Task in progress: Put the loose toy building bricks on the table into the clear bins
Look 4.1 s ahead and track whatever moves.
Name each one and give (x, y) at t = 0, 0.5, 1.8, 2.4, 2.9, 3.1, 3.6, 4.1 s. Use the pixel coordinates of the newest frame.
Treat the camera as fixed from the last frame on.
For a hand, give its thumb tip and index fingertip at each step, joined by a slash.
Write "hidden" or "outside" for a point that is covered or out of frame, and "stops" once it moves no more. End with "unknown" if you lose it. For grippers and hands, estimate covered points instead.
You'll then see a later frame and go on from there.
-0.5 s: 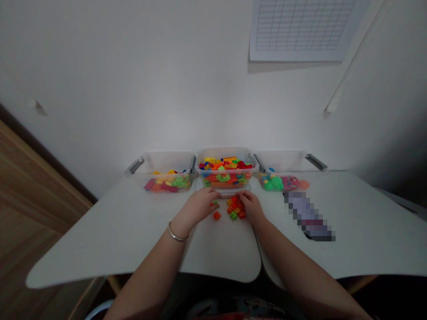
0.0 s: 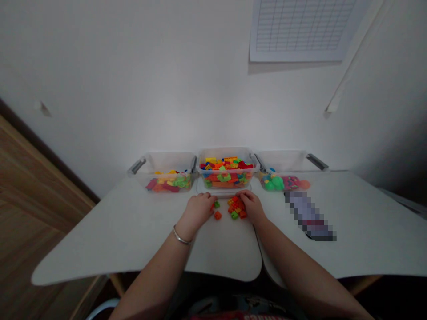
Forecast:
green toy brick: (217, 204) (217, 204) (217, 204) (217, 204) (216, 203) (210, 202) (206, 180) (218, 152)
left hand: (210, 209)/(215, 202) (210, 207)/(212, 203) (203, 158)/(202, 152) (214, 200)/(220, 196) (211, 206)/(217, 201) (209, 205)/(212, 200) (207, 181)/(204, 176) (218, 156)/(217, 151)
right hand: (240, 194)/(237, 196) (239, 193)/(236, 196) (240, 194)/(238, 196) (241, 193)/(238, 195) (236, 198)/(232, 197) (231, 203)/(227, 198) (236, 196)/(232, 196) (238, 196)/(234, 196)

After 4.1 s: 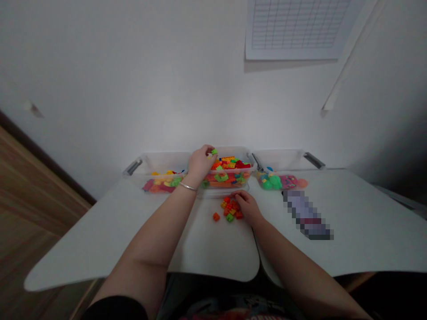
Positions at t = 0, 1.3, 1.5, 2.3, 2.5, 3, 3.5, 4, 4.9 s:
orange toy brick: (216, 217) (216, 217) (216, 219) (201, 164) (202, 165) hidden hidden hidden hidden
left hand: (215, 156)/(213, 151) (217, 219)/(221, 212) (215, 223)/(219, 218) (205, 171)/(206, 161) (206, 167)/(206, 159) (210, 165)/(205, 155) (219, 182)/(222, 175) (223, 207)/(229, 206) (219, 209)/(224, 200)
right hand: (235, 196)/(232, 196) (247, 191)/(248, 185) unknown

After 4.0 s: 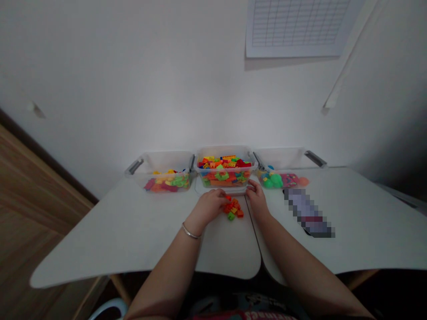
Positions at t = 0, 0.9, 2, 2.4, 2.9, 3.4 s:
yellow toy brick: (224, 203) (222, 203) (212, 170) (212, 156) hidden hidden
left hand: (224, 205)/(230, 204) (220, 207)/(225, 198) (213, 174)/(211, 166) (213, 158)/(213, 153) (212, 151)/(214, 148) (224, 195)/(231, 195)

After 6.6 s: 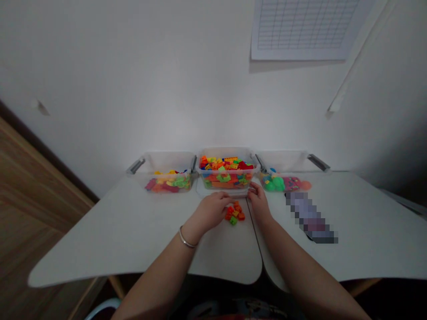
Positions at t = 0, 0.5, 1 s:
red-orange toy brick: (228, 216) (228, 212) (224, 208)
left hand: (226, 208)/(236, 204) (226, 213)/(230, 211) (223, 212)/(223, 207)

